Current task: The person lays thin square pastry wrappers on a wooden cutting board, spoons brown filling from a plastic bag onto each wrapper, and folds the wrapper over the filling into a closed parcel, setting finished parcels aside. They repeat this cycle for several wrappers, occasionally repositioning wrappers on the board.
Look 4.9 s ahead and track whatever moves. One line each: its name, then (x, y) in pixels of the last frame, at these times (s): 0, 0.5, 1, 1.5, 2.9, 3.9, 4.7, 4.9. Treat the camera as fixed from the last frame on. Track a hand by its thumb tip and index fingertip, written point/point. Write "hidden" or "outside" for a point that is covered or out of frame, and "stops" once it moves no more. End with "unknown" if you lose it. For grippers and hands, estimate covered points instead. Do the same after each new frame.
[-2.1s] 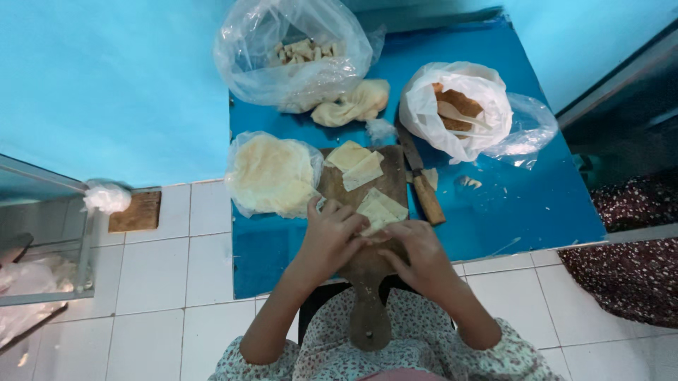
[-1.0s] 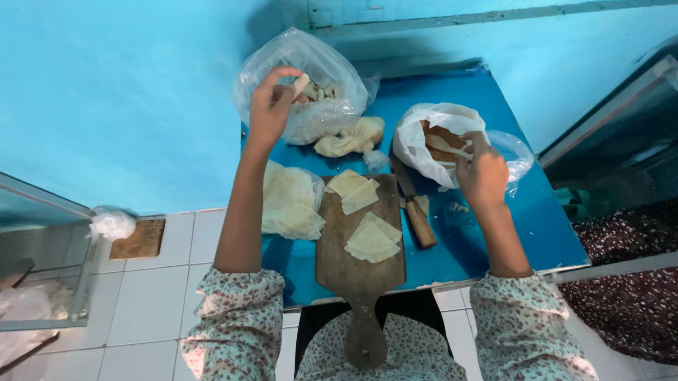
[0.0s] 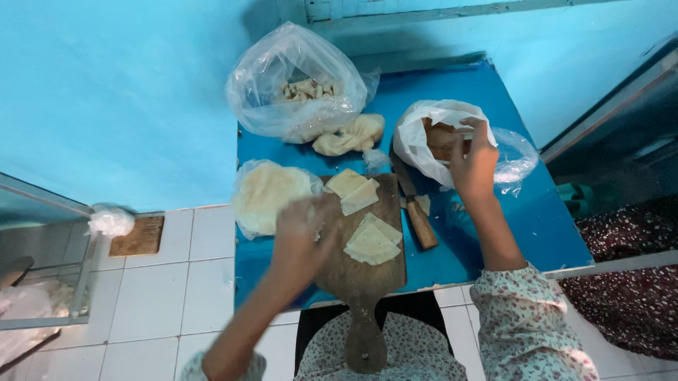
white plastic spoon: (462, 131) (452, 137) (459, 158) (395, 249) (390, 264) (472, 141) (403, 242) (401, 242)
left hand: (336, 227)/(334, 205) (365, 261)/(350, 242) (354, 245)/(346, 243) (357, 251)/(350, 240) (358, 254)/(355, 243) stops
right hand: (457, 134)/(464, 122) (472, 131)/(474, 119) (487, 154)/(488, 142) (411, 251)/(411, 242) (416, 266)/(412, 267) (493, 132)/(497, 127) (417, 238)/(418, 233) (417, 240)/(417, 236)

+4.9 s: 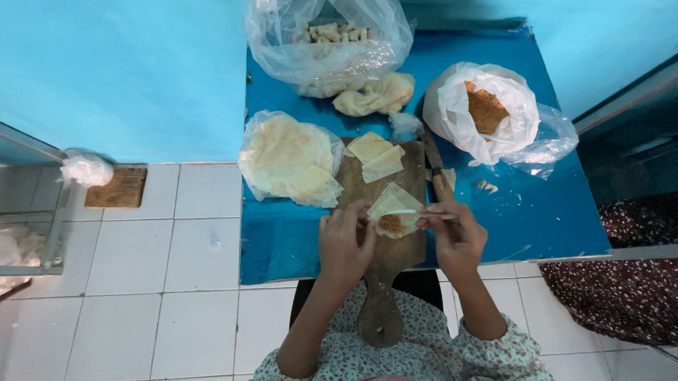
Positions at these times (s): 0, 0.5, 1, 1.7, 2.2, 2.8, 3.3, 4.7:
white plastic spoon: (416, 215) (433, 204) (493, 120) stops
left hand: (372, 223)/(368, 207) (372, 224)/(369, 207) (374, 226)/(372, 206) (381, 233)/(385, 213) (385, 235)/(387, 212) (376, 229)/(374, 205) (376, 231)/(373, 207) (382, 234)/(388, 208)
right hand: (432, 214)/(433, 209) (450, 197)/(453, 189) (509, 125)/(539, 93) (412, 233)/(426, 203) (416, 230)/(430, 203) (407, 253)/(401, 234) (408, 245)/(398, 222) (400, 235)/(426, 217)

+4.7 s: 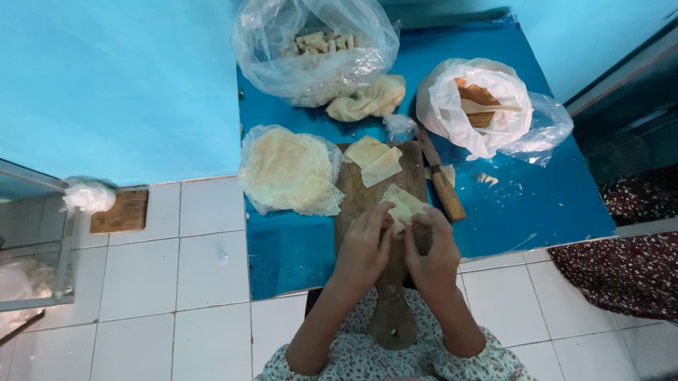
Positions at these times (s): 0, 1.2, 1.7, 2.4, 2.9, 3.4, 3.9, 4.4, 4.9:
left hand: (388, 231)/(392, 204) (389, 236)/(394, 224) (391, 240)/(385, 219) (387, 232)/(383, 226) (384, 242)/(395, 225) (389, 242)/(393, 230) (389, 230)/(391, 227) (385, 232)/(388, 227) (381, 229)/(385, 226)
right hand: (406, 231)/(430, 210) (406, 244)/(413, 224) (408, 234)/(424, 206) (402, 239)/(406, 222) (408, 242)/(403, 219) (403, 235)/(415, 204) (399, 230)/(401, 179) (404, 234)/(403, 210) (404, 221)/(405, 176)

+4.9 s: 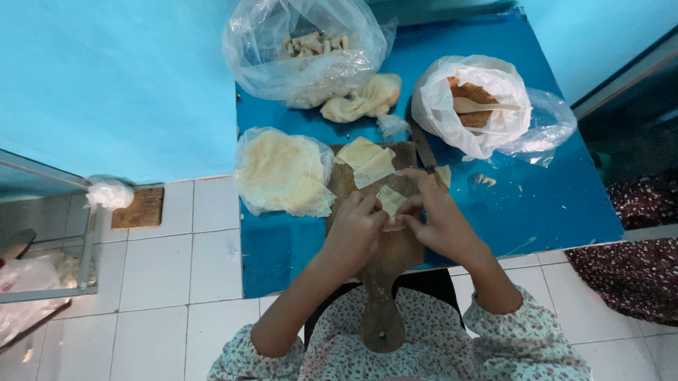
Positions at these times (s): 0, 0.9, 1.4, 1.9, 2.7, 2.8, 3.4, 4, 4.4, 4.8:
white plastic spoon: (481, 106) (481, 106) (481, 106) (481, 106) (481, 106) (481, 106) (475, 101) (479, 102) (477, 105) (491, 117)
square pastry wrapper: (391, 210) (388, 209) (388, 208) (387, 209) (389, 205) (386, 197) hidden hidden hidden hidden
left hand: (378, 227)/(382, 224) (381, 212)/(381, 209) (381, 221)/(378, 217) (378, 217)/(376, 213) (374, 203)/(370, 196) (373, 201)/(375, 205) (333, 105)/(313, 68) (380, 219)/(369, 207) (373, 210)/(369, 193) (370, 214)/(364, 193)
right hand: (401, 220)/(402, 175) (395, 220)/(390, 189) (397, 219)/(398, 188) (393, 213)/(395, 164) (407, 224)/(413, 213) (406, 226)/(407, 218) (491, 104)/(501, 80) (472, 99)/(485, 75) (497, 95)/(526, 76) (530, 116)/(567, 94)

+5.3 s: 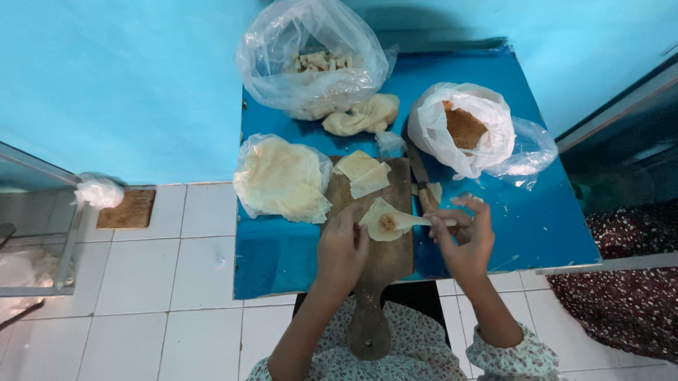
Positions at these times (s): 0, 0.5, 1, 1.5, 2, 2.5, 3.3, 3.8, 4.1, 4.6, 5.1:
white plastic spoon: (411, 221) (407, 230) (493, 137) (468, 135) stops
left hand: (365, 229)/(360, 209) (367, 230)/(361, 210) (379, 230)/(380, 213) (379, 236)/(383, 216) (380, 235)/(385, 213) (381, 236)/(384, 220) (376, 245)/(381, 233) (374, 229)/(379, 222) (373, 237)/(376, 231) (366, 232)/(376, 223) (366, 222)/(375, 218)
right hand: (435, 218)/(456, 202) (432, 244)/(434, 241) (514, 137)/(546, 130) (406, 235)/(418, 209) (400, 229)/(424, 200) (393, 239)/(410, 217) (398, 233)/(406, 203) (390, 228)/(393, 187) (393, 231)/(386, 201) (392, 222)/(389, 185) (391, 219)/(391, 185)

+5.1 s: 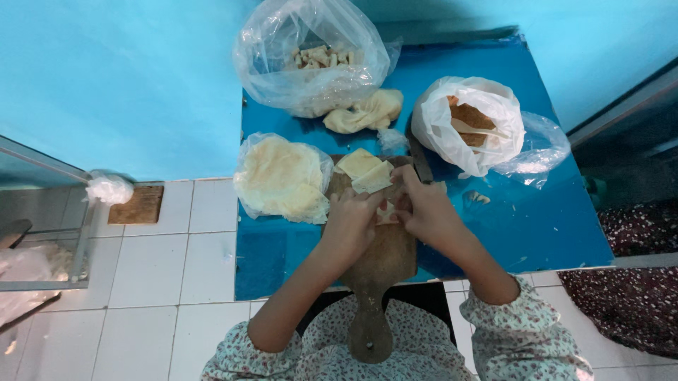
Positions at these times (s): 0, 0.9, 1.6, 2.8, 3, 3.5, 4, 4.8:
square pastry wrapper: (387, 214) (389, 210) (384, 192) (336, 53) hidden hidden hidden hidden
square pastry wrapper: (372, 178) (372, 178) (372, 178) (372, 178) (372, 178) (385, 167) (388, 166) (382, 203)
left hand: (370, 219)/(379, 215) (371, 217)/(376, 214) (373, 207)/(381, 195) (322, 75)/(317, 62) (343, 71)/(329, 53) (384, 176)/(383, 169) (391, 170)/(387, 164) (368, 202)/(362, 189)
right hand: (395, 216)/(395, 182) (393, 211)/(390, 169) (392, 205)/(390, 180) (413, 179)/(436, 150) (411, 179)/(429, 150) (410, 175)/(422, 151) (413, 166)/(416, 148) (399, 194)/(401, 162)

